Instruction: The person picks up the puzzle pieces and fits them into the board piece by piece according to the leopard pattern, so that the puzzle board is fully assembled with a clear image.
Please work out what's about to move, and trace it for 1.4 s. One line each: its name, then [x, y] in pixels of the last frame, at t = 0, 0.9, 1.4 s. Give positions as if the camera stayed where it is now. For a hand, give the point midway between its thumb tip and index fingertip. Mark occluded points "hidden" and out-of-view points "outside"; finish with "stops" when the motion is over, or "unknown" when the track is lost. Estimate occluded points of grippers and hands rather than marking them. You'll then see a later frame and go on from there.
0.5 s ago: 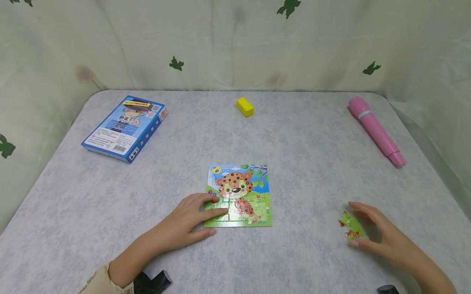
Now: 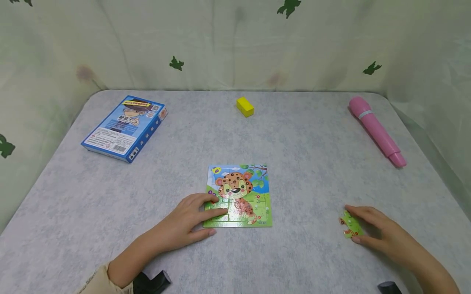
green jigsaw puzzle piece: [352, 225] [306, 206] [258, 209]
left hand: [215, 222] [220, 223] [233, 225]
right hand: [341, 223] [297, 206] [250, 208]

